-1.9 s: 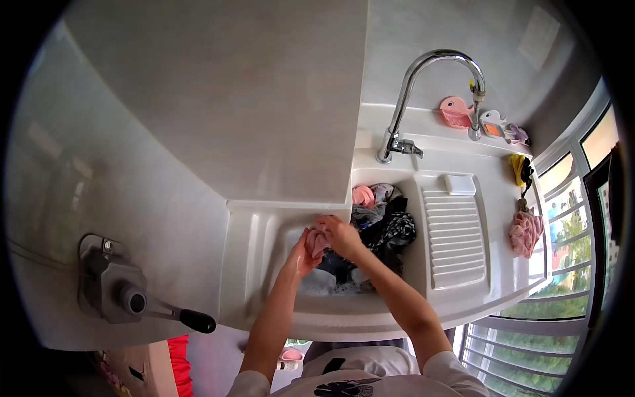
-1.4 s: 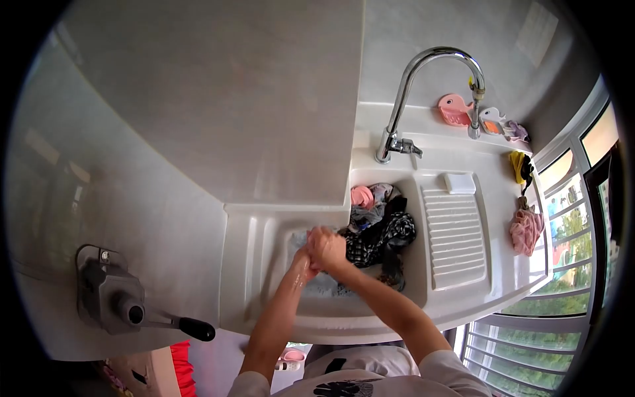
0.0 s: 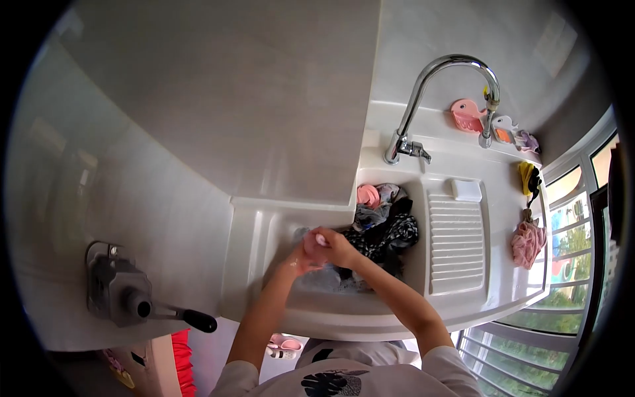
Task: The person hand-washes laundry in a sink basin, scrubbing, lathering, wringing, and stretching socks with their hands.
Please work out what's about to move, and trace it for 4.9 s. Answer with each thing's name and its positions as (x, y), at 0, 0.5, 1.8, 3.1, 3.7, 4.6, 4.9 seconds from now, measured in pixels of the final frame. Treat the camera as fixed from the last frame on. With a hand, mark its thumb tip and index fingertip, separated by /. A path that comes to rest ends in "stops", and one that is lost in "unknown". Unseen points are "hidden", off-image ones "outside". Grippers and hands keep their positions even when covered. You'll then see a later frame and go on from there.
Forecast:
pink sock: (316, 244) (333, 257) (322, 247) (357, 278) (364, 276) (393, 279) (393, 276)
left hand: (313, 233)/(325, 243) (331, 234)/(342, 238) (316, 243)/(322, 246) (350, 252)/(362, 260) (359, 251)/(370, 257) (412, 287)/(421, 275) (406, 254)/(404, 265)
right hand: (317, 247)/(314, 234) (329, 285)/(333, 274) (320, 249)/(318, 237) (362, 278)/(365, 275) (371, 277)/(372, 272) (381, 300)/(375, 288) (378, 288)/(380, 275)

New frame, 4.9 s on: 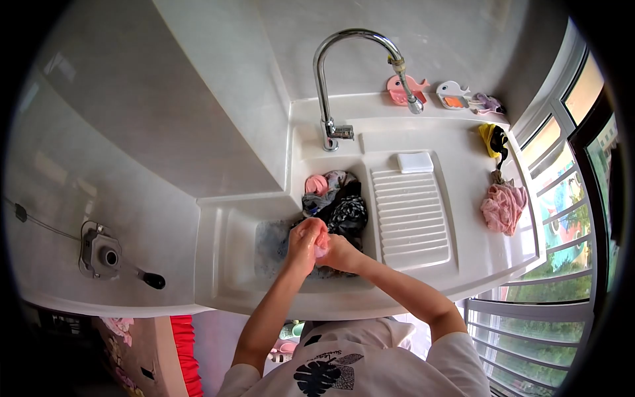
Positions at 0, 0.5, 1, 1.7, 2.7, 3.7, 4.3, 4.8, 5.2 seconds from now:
pink sock: (321, 247) (311, 241) (464, 210) (497, 210) stops
light blue sock: hidden hidden hidden (328, 257) (237, 232) (296, 239) (328, 250) (356, 259) (356, 259)
leopard-print garment: hidden hidden (348, 262) hidden (305, 245) (344, 243) (309, 255) (327, 238) (327, 238)
white ankle sock: hidden hidden hidden hidden hidden hidden (274, 255) (250, 248) (258, 236)
white ankle sock: hidden hidden hidden hidden hidden hidden hidden (276, 246) (274, 231)
left hand: (320, 220)/(324, 233) (283, 207)/(293, 231) (344, 241)/(346, 242) (314, 252)/(317, 244) (231, 230)/(238, 225) (284, 246)/(286, 241) (274, 256)/(277, 251) (241, 240)/(247, 233) (250, 238)/(255, 229)
right hand: (311, 260)/(311, 248) (311, 246)/(313, 240) (459, 214)/(475, 205) (397, 223)/(396, 213) (333, 229)/(334, 229) (297, 259)/(295, 243) (323, 252)/(322, 247) (285, 254)/(287, 249) (278, 214)/(277, 218)

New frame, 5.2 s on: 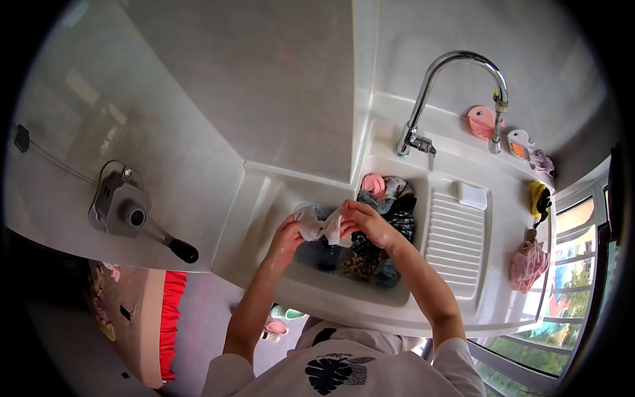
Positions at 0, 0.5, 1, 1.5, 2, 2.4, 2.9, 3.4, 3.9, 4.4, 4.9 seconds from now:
white ankle sock: (308, 223) (315, 223) (321, 231) (312, 224) (310, 234) (309, 233) (312, 221) (313, 233) (338, 232) (358, 231) (374, 257)
white ankle sock: (335, 227) (353, 228) (342, 226) (323, 233) (317, 239) (315, 237) (321, 231) (320, 239) (342, 244) hidden hidden
left hand: (299, 224)/(305, 214) (300, 218)/(311, 208) (297, 220)/(313, 215) (304, 224)/(305, 211) (302, 233)/(303, 228) (305, 219)/(313, 226) (299, 207)/(308, 214) (305, 248)/(302, 246) (338, 216)/(350, 215) (362, 217)/(364, 228) (373, 226)/(385, 227)
right hand: (346, 210)/(342, 214) (365, 202)/(357, 204) (362, 218)/(348, 222) (321, 247)/(325, 230) (333, 248)/(328, 241) (314, 235)/(315, 235) (326, 215)/(315, 222) (321, 249)/(323, 243) (340, 210)/(348, 211) (349, 241)/(360, 239) (376, 220)/(379, 221)

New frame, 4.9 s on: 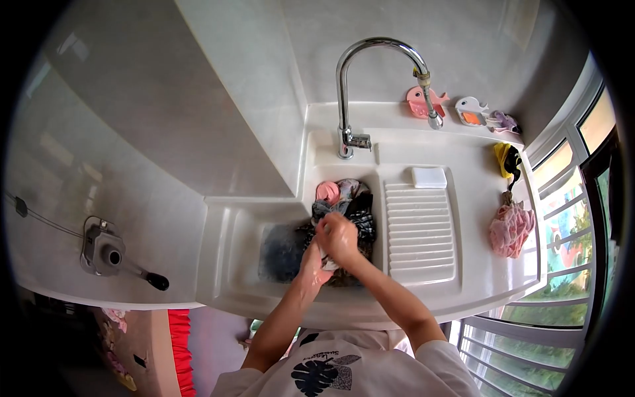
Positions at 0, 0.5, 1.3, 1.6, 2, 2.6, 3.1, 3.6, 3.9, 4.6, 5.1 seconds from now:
white ankle sock: (328, 260) (320, 255) (307, 246) (326, 242) (325, 232) (334, 243) (344, 249) (340, 247) (336, 254) (339, 251) (335, 238)
white ankle sock: hidden hidden (330, 244) (339, 240) (351, 224) stops
left hand: (321, 231)/(335, 229) (314, 233)/(327, 232) (280, 230)/(294, 232) (313, 240)/(315, 227) (316, 226)/(321, 230) (315, 265)/(323, 240) (331, 263)/(330, 256) (325, 258)/(324, 254) (326, 250)/(330, 251) (328, 259)/(327, 251) (328, 240)/(335, 230)
right hand: (320, 225)/(324, 226) (310, 243)/(315, 246) (323, 247)/(318, 240) (340, 228)/(336, 233) (352, 246)/(353, 221) (344, 234)/(336, 231) (347, 245)/(342, 245) (350, 236)/(341, 239) (341, 249)/(348, 248) (346, 245)/(348, 243) (338, 268)/(338, 260)

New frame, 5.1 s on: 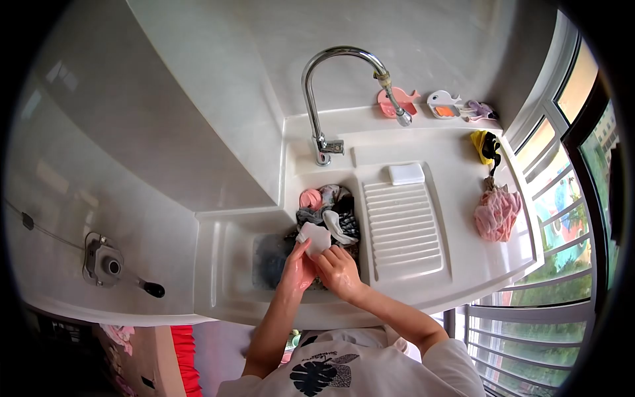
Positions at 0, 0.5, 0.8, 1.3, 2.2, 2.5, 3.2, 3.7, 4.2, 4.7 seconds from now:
white ankle sock: (315, 238) (314, 247) (337, 255) (365, 234) (402, 168) (394, 179) (321, 230) hidden hidden hidden
left hand: (308, 240)/(314, 231) (311, 253)/(309, 232) (330, 260)/(334, 249) (357, 221)/(361, 221) (402, 182)/(402, 177) (392, 183)/(394, 180) (307, 219)/(316, 237) (300, 239)/(313, 235) (300, 246)/(315, 241) (309, 252)/(321, 250)
right hand: (320, 266)/(318, 259) (330, 241)/(326, 247) (337, 235)/(339, 240) (372, 217)/(374, 225) (408, 182)/(423, 160) (408, 183)/(424, 159) (310, 246)/(318, 249) (301, 248)/(307, 247) (298, 260)/(307, 260) (300, 269)/(305, 268)

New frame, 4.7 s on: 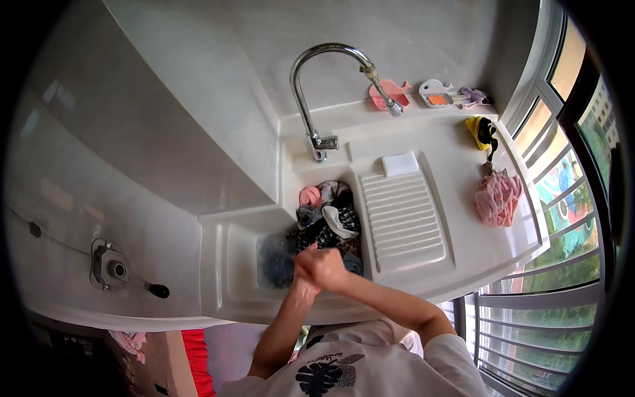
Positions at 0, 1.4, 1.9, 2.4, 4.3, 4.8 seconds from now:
white ankle sock: hidden (303, 252) (295, 264) (299, 264) (292, 255) (293, 266)
left hand: (309, 246)/(321, 244) (288, 246)/(300, 243) (281, 244)/(300, 243) (280, 250)/(294, 250) (285, 249)/(300, 244) (288, 243)/(302, 241)
right hand: (300, 264)/(305, 262) (281, 265)/(286, 266) (291, 230)/(299, 237) (304, 252)/(311, 261) (269, 259)/(281, 264) (282, 245)/(291, 249)

